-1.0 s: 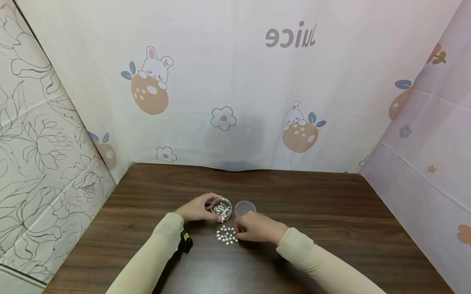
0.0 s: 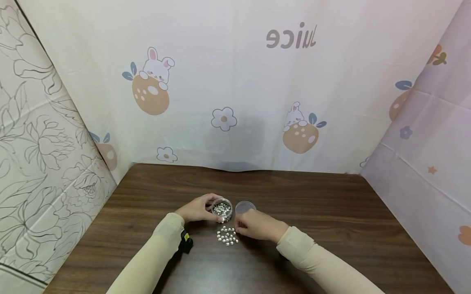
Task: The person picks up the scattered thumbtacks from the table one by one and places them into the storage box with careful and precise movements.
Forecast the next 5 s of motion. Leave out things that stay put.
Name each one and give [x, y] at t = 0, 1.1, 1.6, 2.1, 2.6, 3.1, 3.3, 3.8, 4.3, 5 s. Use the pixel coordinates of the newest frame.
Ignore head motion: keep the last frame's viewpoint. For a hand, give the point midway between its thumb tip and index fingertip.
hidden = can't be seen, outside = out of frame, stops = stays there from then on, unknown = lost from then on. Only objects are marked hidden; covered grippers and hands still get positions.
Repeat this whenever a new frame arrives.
silver thumbtack: [237, 231] [227, 207] hidden hidden hidden hidden hidden hidden hidden hidden
right hand: [244, 232] [234, 211] [234, 210] [239, 222] [241, 233] [242, 233] [242, 234] [242, 233] [241, 230] unknown

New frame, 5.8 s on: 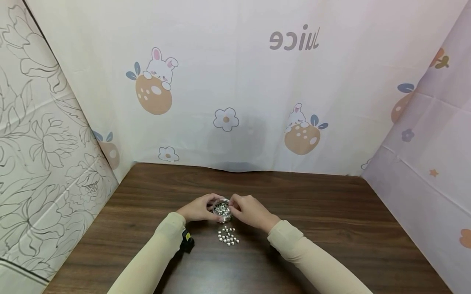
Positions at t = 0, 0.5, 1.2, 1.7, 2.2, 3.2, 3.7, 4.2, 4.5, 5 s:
silver thumbtack: [234, 229] [234, 229] [234, 229] [233, 229] [233, 229] [230, 210] [227, 207] hidden hidden hidden

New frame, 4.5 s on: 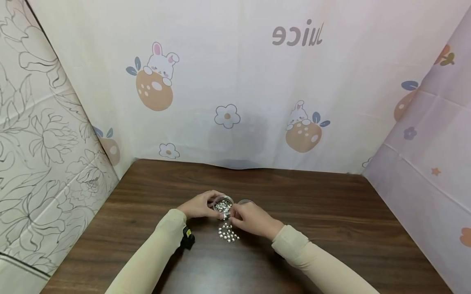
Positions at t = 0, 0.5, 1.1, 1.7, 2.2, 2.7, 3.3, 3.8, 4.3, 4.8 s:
silver thumbtack: [230, 226] [230, 226] [230, 225] [230, 220] [230, 209] [228, 205] hidden hidden hidden hidden
right hand: [237, 221] [237, 226] [238, 226] [238, 221] [237, 211] [235, 206] [238, 210] unknown

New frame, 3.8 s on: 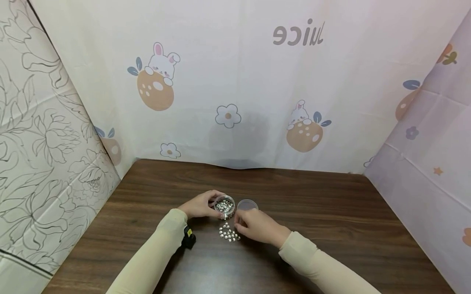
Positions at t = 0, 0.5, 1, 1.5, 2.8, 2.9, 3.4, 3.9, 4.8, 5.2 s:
silver thumbtack: [239, 238] [239, 238] [238, 239] [238, 238] [233, 213] [232, 211] [229, 203] hidden hidden hidden

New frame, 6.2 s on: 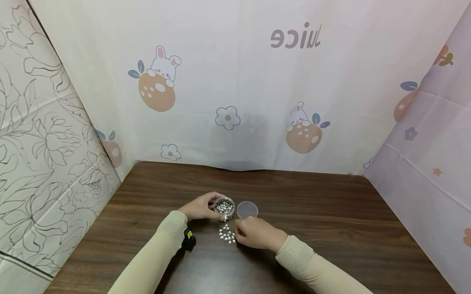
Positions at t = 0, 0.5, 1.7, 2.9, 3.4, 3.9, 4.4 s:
silver thumbtack: [236, 236] [235, 231] [231, 207] hidden hidden hidden hidden
right hand: [245, 236] [243, 231] [239, 209] [240, 225] [239, 233] stops

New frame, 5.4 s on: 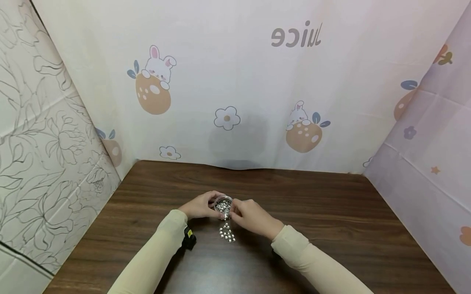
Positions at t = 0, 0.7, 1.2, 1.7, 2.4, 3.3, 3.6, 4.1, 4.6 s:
silver thumbtack: [234, 239] [234, 239] [234, 239] [234, 239] [233, 240] [234, 238] [233, 228] [230, 208] [227, 203]
right hand: [238, 215] [237, 205] [240, 216] [240, 236] [242, 242] [242, 237] [239, 227] [238, 209] [234, 204]

